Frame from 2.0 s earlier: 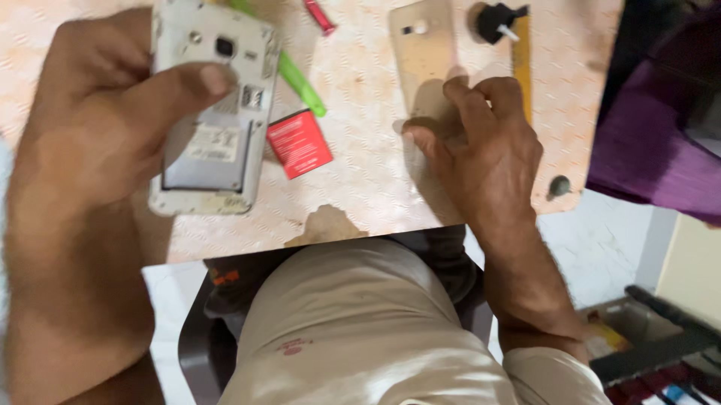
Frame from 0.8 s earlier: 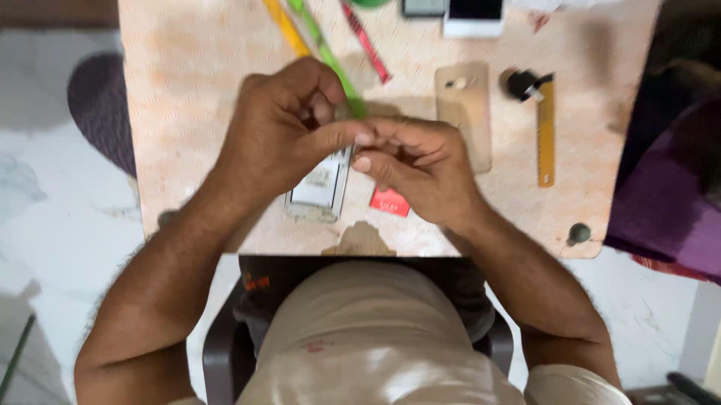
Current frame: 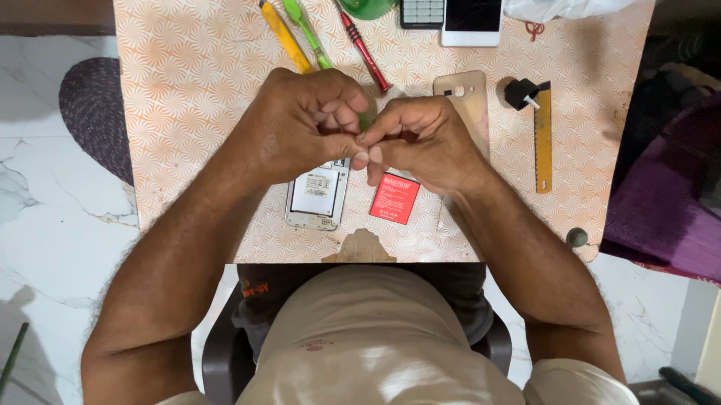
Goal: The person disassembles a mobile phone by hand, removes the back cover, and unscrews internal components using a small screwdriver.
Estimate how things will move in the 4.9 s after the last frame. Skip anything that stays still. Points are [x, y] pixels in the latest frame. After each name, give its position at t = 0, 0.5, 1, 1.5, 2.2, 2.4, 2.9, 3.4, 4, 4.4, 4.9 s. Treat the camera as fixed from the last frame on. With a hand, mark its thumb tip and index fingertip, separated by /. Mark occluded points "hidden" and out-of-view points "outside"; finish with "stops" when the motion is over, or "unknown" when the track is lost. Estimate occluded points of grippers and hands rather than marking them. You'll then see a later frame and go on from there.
small red screwdriver: [360, 45] [360, 45] [360, 45] [360, 45] [360, 45] [360, 45] [360, 45] [360, 45] [360, 45] [346, 41] [492, 130]
left hand: [365, 145]/[363, 118] [368, 150]/[363, 125] [368, 152]/[365, 122] [370, 154]/[366, 123] [367, 115]/[371, 119] [366, 116]/[373, 114] [306, 116]/[291, 87] [286, 119]/[284, 92] [299, 110]/[286, 80] [280, 66]/[258, 55] [300, 77]/[282, 68]
right hand: [372, 151]/[367, 144] [376, 152]/[368, 147] [370, 151]/[366, 146] [370, 154]/[368, 144] [376, 132]/[364, 109] [375, 134]/[363, 111] [368, 148]/[358, 141] [352, 165]/[340, 147] [479, 117]/[480, 111] [360, 86]/[360, 47] [523, 133]/[518, 122]

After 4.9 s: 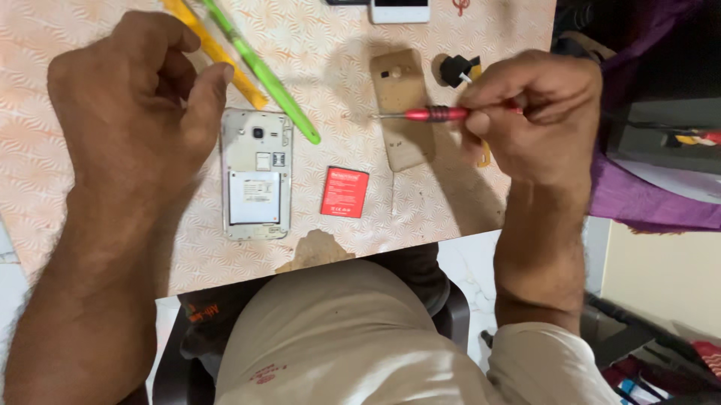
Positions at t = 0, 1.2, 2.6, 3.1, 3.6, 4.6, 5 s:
small red screwdriver: [447, 114] [473, 105] [409, 104] [390, 103] [386, 123] [366, 132] [357, 154]
left hand: [215, 66]/[188, 57] [233, 75]/[212, 70] [323, 153]/[323, 131] [320, 149]/[319, 140] [322, 150]/[308, 141] [316, 149]/[301, 135] [239, 150]/[216, 126]
right hand: [474, 111]/[470, 100] [480, 99]/[502, 78] [426, 96]/[446, 74] [407, 97]/[427, 72] [402, 121]/[429, 92] [376, 132]/[403, 111] [372, 149]/[398, 127]

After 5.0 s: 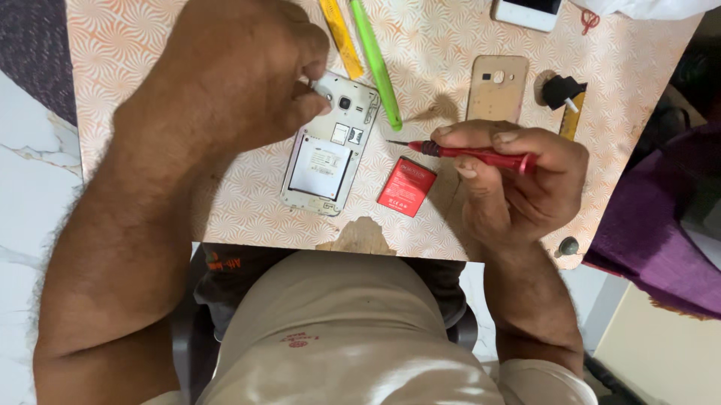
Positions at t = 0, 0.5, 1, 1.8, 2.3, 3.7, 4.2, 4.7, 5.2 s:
white smartphone with back cover removed: [330, 144] [301, 147] [292, 158] [291, 154] [288, 156] [298, 160] stops
small red screwdriver: [464, 154] [415, 148] [368, 117] [333, 150] [312, 156] [288, 140] [298, 145] stops
left hand: [319, 111]/[308, 80] [293, 134]/[305, 67] [277, 105]/[297, 86] [284, 104]/[291, 89] [288, 103]/[292, 90] [301, 115]/[292, 90] [312, 122]/[291, 92] [311, 116]/[291, 90] [299, 109]/[288, 89]
right hand: [469, 152]/[509, 139] [424, 153]/[456, 128] [374, 116]/[398, 89] [339, 158]/[344, 129] [310, 163]/[308, 132] [307, 147]/[284, 119] [302, 168]/[297, 128] [299, 169]/[296, 128] [309, 166]/[298, 126]

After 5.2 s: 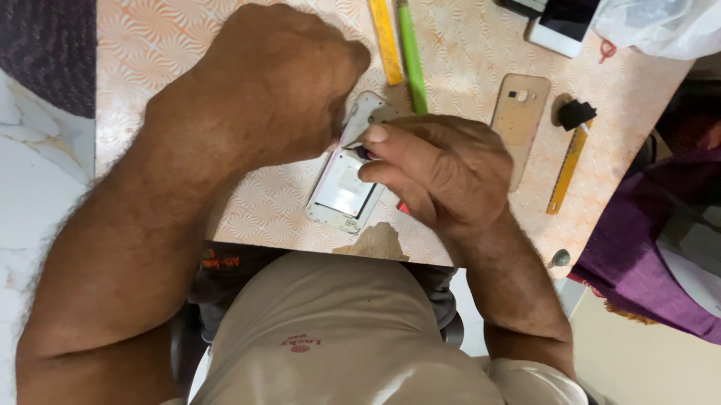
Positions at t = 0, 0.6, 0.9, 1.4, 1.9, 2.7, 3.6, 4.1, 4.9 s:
white smartphone with back cover removed: [354, 166] [356, 166] [356, 166] [354, 167] [355, 167] [364, 166] [369, 163] [363, 168] [352, 166]
small red screwdriver: [366, 154] [354, 149] [364, 155] [371, 156] [369, 159] [491, 158] [498, 130] [518, 138] [428, 99]
left hand: [336, 109]/[330, 88] [329, 117]/[328, 84] [346, 112]/[333, 88] [334, 113]/[329, 90] [336, 114]/[328, 91] [337, 147]/[331, 93] [340, 145]/[327, 96] [320, 115]/[327, 94] [336, 137]/[324, 78]
right hand: [366, 177]/[372, 138] [359, 166]/[359, 142] [359, 165]/[364, 130] [362, 177]/[372, 135] [358, 167]/[374, 131] [495, 160]/[539, 142] [496, 130]/[532, 122] [537, 136]/[583, 133] [430, 96]/[463, 76]

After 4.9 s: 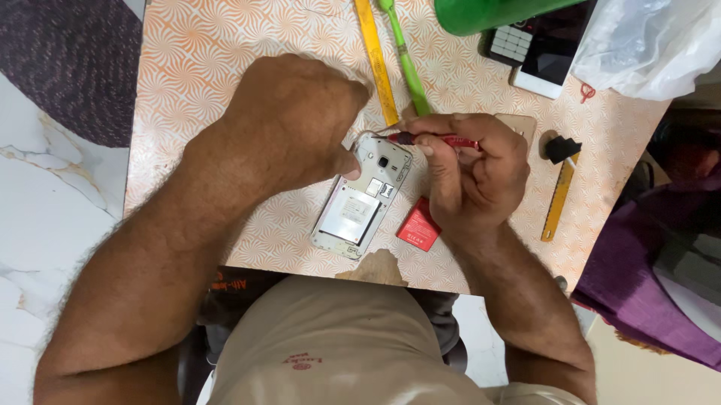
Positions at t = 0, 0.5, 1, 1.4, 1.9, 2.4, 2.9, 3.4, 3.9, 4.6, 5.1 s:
white smartphone with back cover removed: [363, 197] [362, 197] [362, 198] [361, 198] [362, 197] [373, 193] [365, 189] [359, 189] [361, 213] stops
small red screwdriver: [430, 139] [428, 137] [428, 137] [411, 144] [408, 139] [453, 149] [589, 214] [571, 206] [573, 193] [527, 152] [530, 159]
left hand: [349, 171]/[340, 121] [349, 172]/[343, 120] [351, 173]/[341, 125] [353, 171]/[341, 124] [351, 171]/[343, 122] [356, 169]/[345, 123] [347, 160]/[326, 125] [346, 154]/[324, 131] [426, 172]/[434, 162] [428, 179]/[442, 168] [420, 167]/[423, 164]
right hand: [432, 137]/[460, 121] [431, 138]/[459, 120] [431, 136]/[460, 121] [418, 153]/[431, 131] [385, 139]/[405, 99] [434, 151]/[457, 115] [569, 206]/[636, 196] [555, 201]/[609, 193] [569, 183]/[628, 160] [529, 143]/[585, 97] [530, 151]/[593, 112]

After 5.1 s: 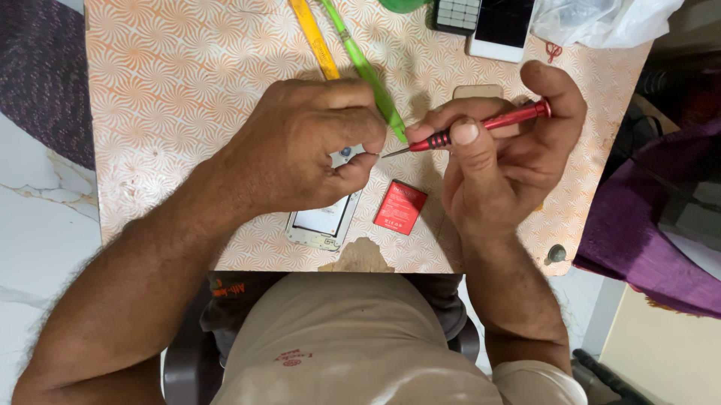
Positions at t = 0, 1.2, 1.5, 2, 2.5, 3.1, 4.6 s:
white smartphone with back cover removed: [324, 209] [324, 209] [324, 209] [324, 209] [324, 209] [324, 209] [327, 187]
small red screwdriver: [471, 129] [460, 140] [459, 140] [453, 144] [459, 149] [453, 149] [406, 144]
left hand: [368, 153]/[365, 150] [371, 148]/[357, 152] [372, 145]/[358, 149] [371, 140]/[355, 149] [369, 143]/[354, 150] [371, 138]/[355, 146] [311, 137]/[296, 113]
right hand: [467, 122]/[527, 71] [445, 137]/[515, 102] [443, 138]/[513, 104] [434, 140]/[503, 111] [445, 146]/[519, 120] [439, 143]/[513, 117] [396, 146]/[434, 108]

